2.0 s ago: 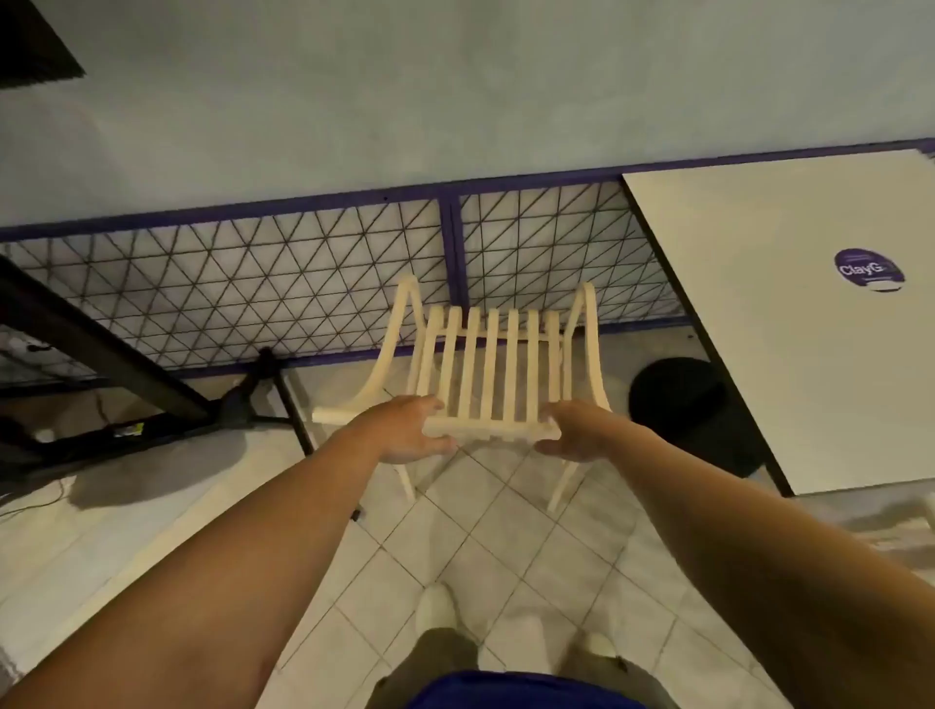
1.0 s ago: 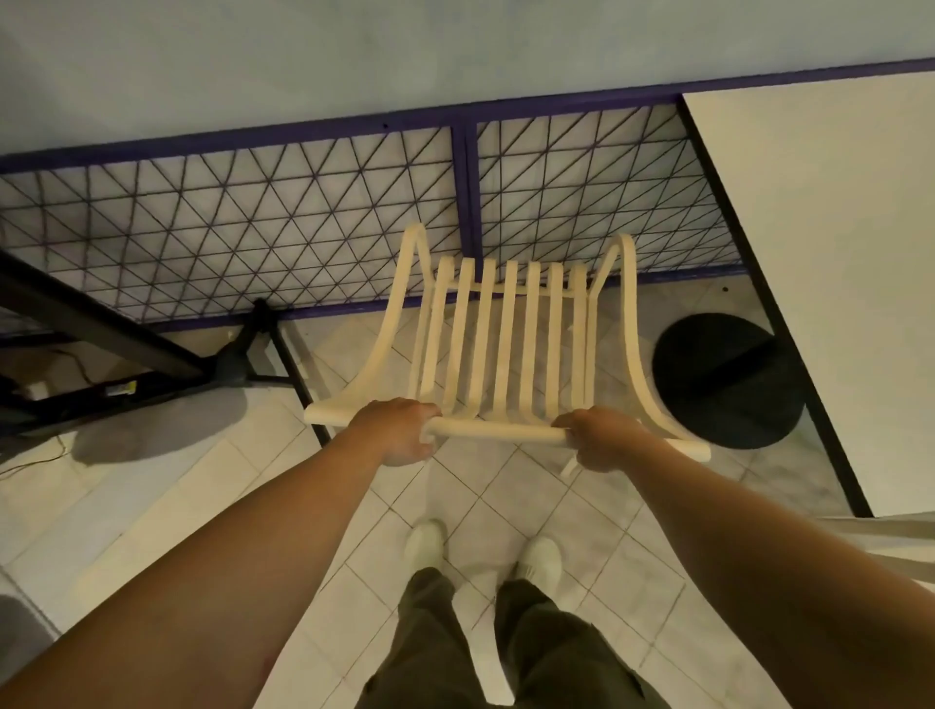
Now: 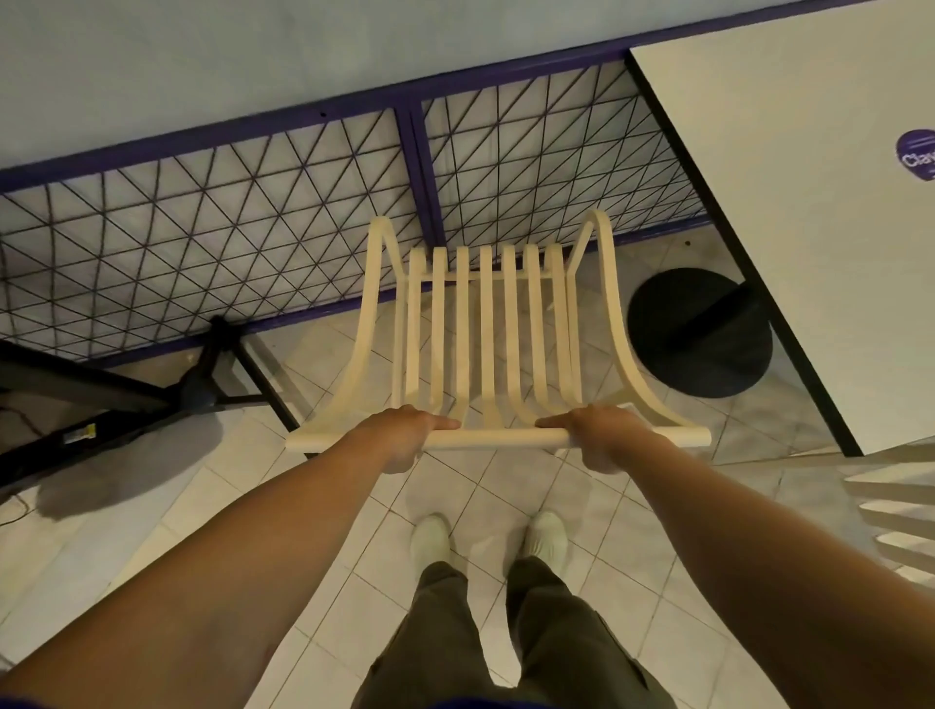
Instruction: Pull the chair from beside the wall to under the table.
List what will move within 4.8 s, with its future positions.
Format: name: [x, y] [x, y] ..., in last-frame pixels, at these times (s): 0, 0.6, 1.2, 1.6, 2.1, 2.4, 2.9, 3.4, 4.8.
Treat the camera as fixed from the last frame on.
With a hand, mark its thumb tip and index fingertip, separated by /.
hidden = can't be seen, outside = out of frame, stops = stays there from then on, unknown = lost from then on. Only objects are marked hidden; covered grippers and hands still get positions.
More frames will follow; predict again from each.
cream slatted armchair: [489, 354] [498, 374] [508, 384] [504, 387] [520, 392] [516, 390] [502, 382] [521, 398] [521, 403]
left hand: [403, 450]/[458, 417] [391, 455]/[455, 432] [395, 441]/[460, 433] [395, 446]/[458, 434] [395, 443]/[458, 431] [393, 442]/[460, 434] [386, 431]/[453, 431] [393, 409]/[456, 426] [380, 394]/[446, 417]
right hand: [583, 449]/[536, 417] [575, 491]/[535, 449] [569, 512]/[537, 462] [572, 519]/[536, 465] [568, 514]/[537, 460] [565, 512]/[531, 463] [560, 517]/[527, 464] [541, 537]/[522, 476] [523, 559]/[512, 481]

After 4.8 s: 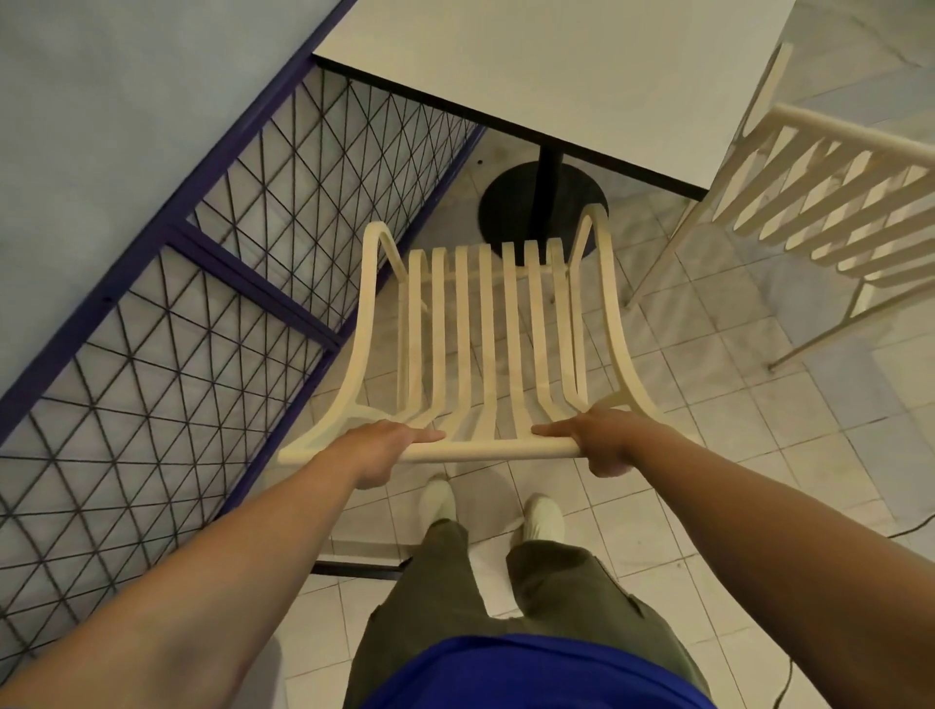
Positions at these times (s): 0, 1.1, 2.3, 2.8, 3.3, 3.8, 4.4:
cream slatted armchair: [486, 361] [460, 354] [443, 353] [441, 352] [434, 348] stops
left hand: [381, 459]/[445, 425] [297, 392]/[345, 389] [244, 383]/[313, 381] [246, 379]/[314, 377] [236, 374]/[300, 371] stops
right hand: [591, 461]/[533, 421] [458, 472]/[426, 414] [405, 475]/[385, 416] [407, 472]/[386, 412] [386, 465]/[371, 404] [383, 462]/[364, 403] [391, 460]/[369, 403]

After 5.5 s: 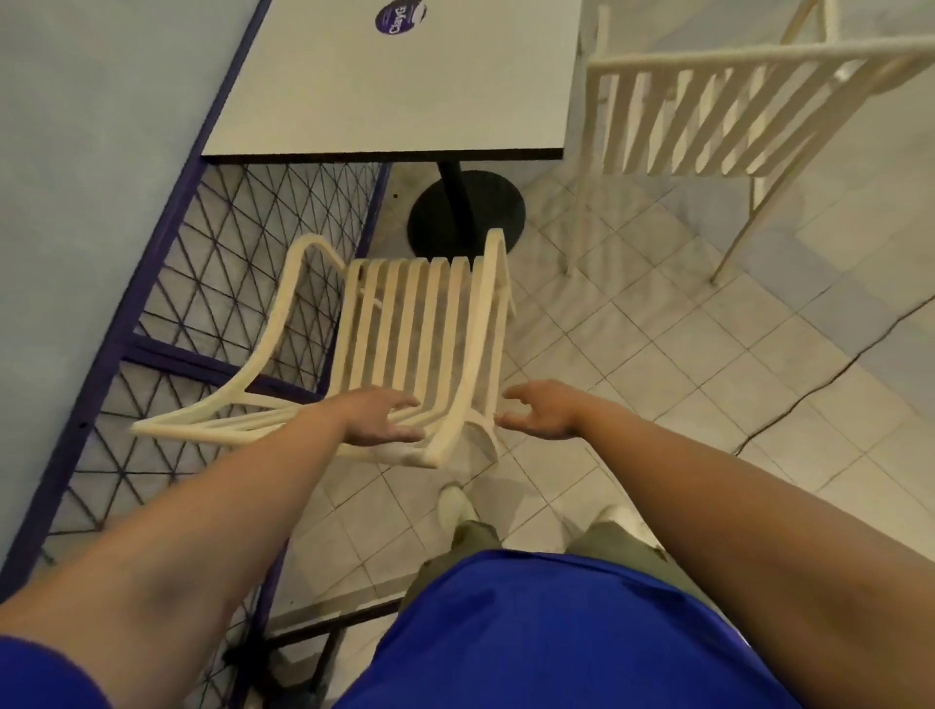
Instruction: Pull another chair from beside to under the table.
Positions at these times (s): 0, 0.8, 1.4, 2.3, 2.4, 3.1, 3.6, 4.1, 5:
left hand: [424, 435]/[418, 401] [679, 297]/[661, 273] [731, 103]/[718, 88] [690, 85]/[694, 77] [677, 90]/[692, 81] [646, 98]/[690, 88] [664, 92]/[706, 82] [732, 103]/[761, 81] [758, 112]/[775, 82]
right hand: [493, 417]/[505, 389] [739, 289]/[745, 278] [787, 91]/[795, 80] [808, 84]/[772, 77] [810, 86]/[768, 81] [822, 88]/[763, 83] [841, 80]/[780, 74] [904, 48]/[835, 55] [922, 45]/[856, 51]

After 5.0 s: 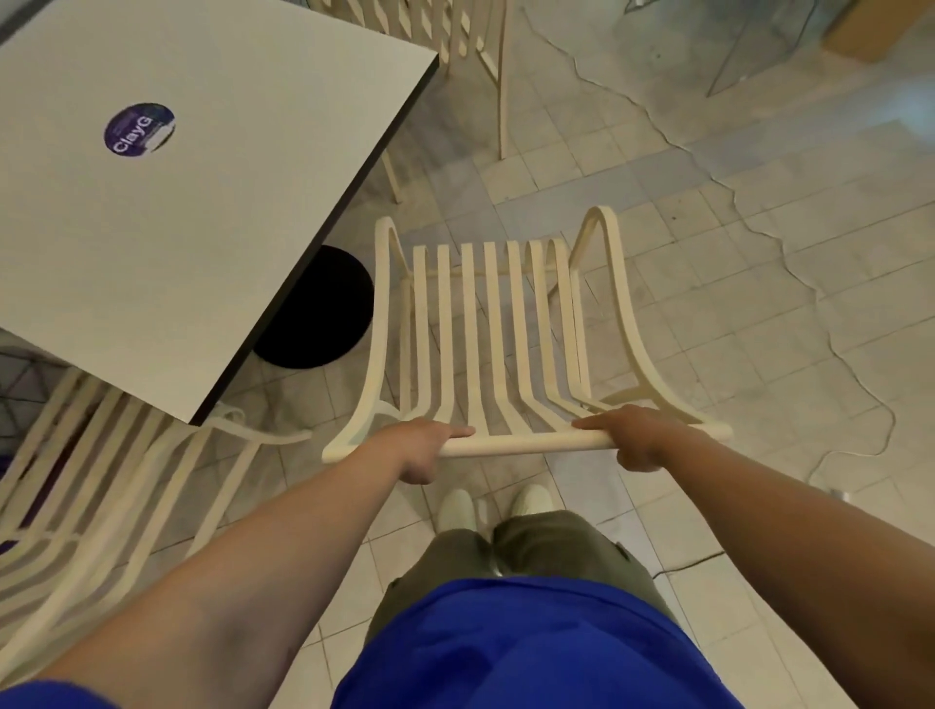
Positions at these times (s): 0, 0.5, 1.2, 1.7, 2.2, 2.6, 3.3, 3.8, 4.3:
cream slatted armchair: [494, 351] [502, 349] [533, 337] [541, 331] [541, 338] [525, 351] [544, 337] [554, 330] [567, 325]
left hand: [423, 465]/[472, 422] [427, 463]/[470, 420] [444, 461]/[493, 419] [481, 474]/[520, 419] [516, 485]/[538, 423] [522, 485]/[541, 424] [512, 491]/[539, 424] [536, 490]/[557, 420] [588, 479]/[586, 409]
right hand: [622, 452]/[573, 416] [625, 449]/[568, 415] [645, 431]/[581, 406] [667, 401]/[601, 386] [674, 377]/[611, 373] [678, 372]/[616, 368] [681, 372]/[619, 370] [681, 351]/[629, 361] [686, 307]/[638, 330]

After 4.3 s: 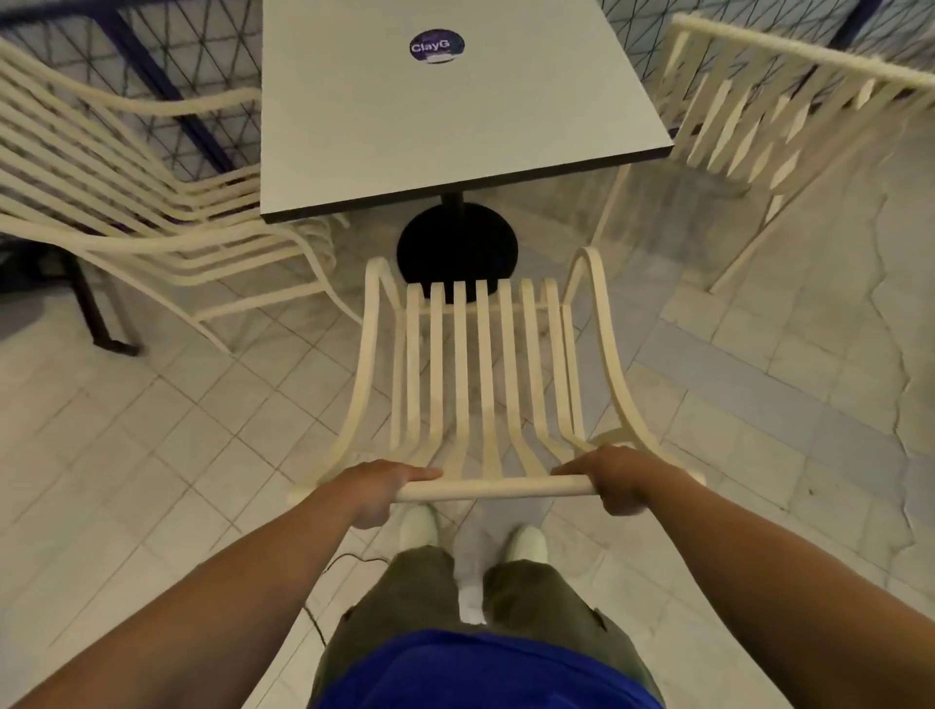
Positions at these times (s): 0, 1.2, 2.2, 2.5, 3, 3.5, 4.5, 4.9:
cream slatted armchair: [485, 390] [488, 390] [484, 364] [487, 357] [487, 357] [489, 357] [498, 380] [498, 381]
left hand: [378, 499]/[442, 464] [408, 515]/[464, 467] [403, 463]/[462, 426] [409, 450]/[468, 413] [431, 456]/[470, 410] [416, 451]/[469, 410] [438, 494]/[491, 445] [435, 493]/[491, 446]
right hand: [604, 497]/[551, 467] [624, 481]/[581, 452] [616, 435]/[574, 413] [622, 420]/[579, 403] [627, 419]/[581, 394] [628, 415]/[579, 391] [656, 449]/[605, 422] [654, 450]/[604, 423]

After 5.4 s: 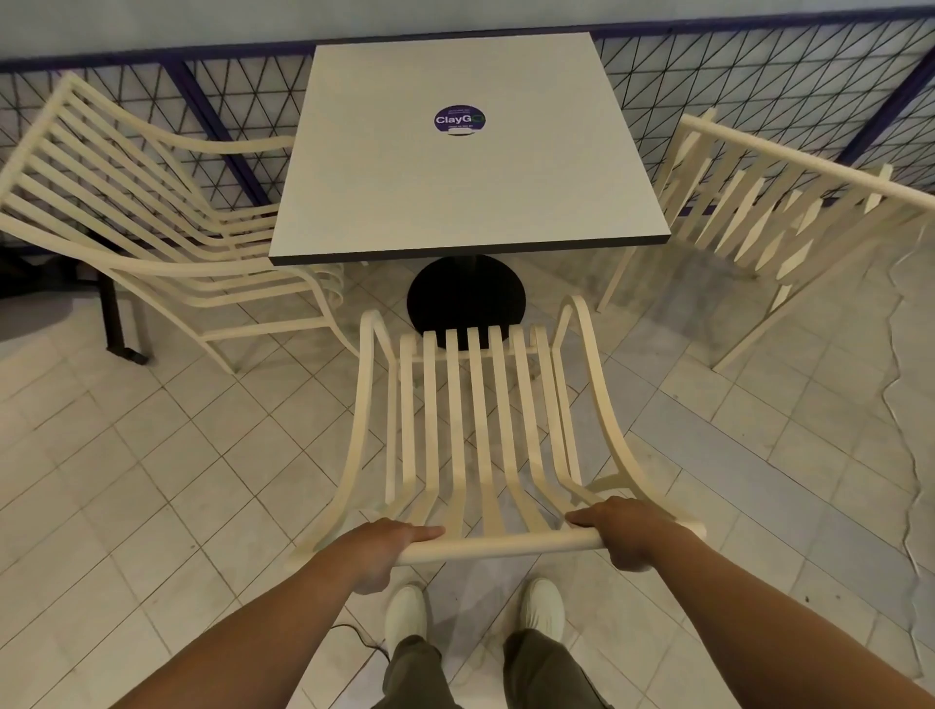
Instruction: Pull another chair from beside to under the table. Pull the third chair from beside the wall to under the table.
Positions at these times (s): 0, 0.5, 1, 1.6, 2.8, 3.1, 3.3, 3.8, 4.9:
cream slatted armchair: [479, 441] [480, 441] [474, 418] stops
left hand: [378, 570]/[443, 522] [438, 576]/[443, 516] [493, 573]/[476, 521] [584, 594]/[567, 534] [929, 475]/[874, 446] [895, 358]/[850, 343] [885, 305]/[846, 296] [872, 187]/[847, 175] [733, 162]/[774, 166]
right hand: [613, 550]/[566, 511] [557, 555]/[561, 504] [556, 526]/[560, 495] [658, 568]/[661, 531] outside outside/[925, 352] [931, 312]/[909, 307] [921, 183]/[904, 177] [823, 210]/[792, 190]

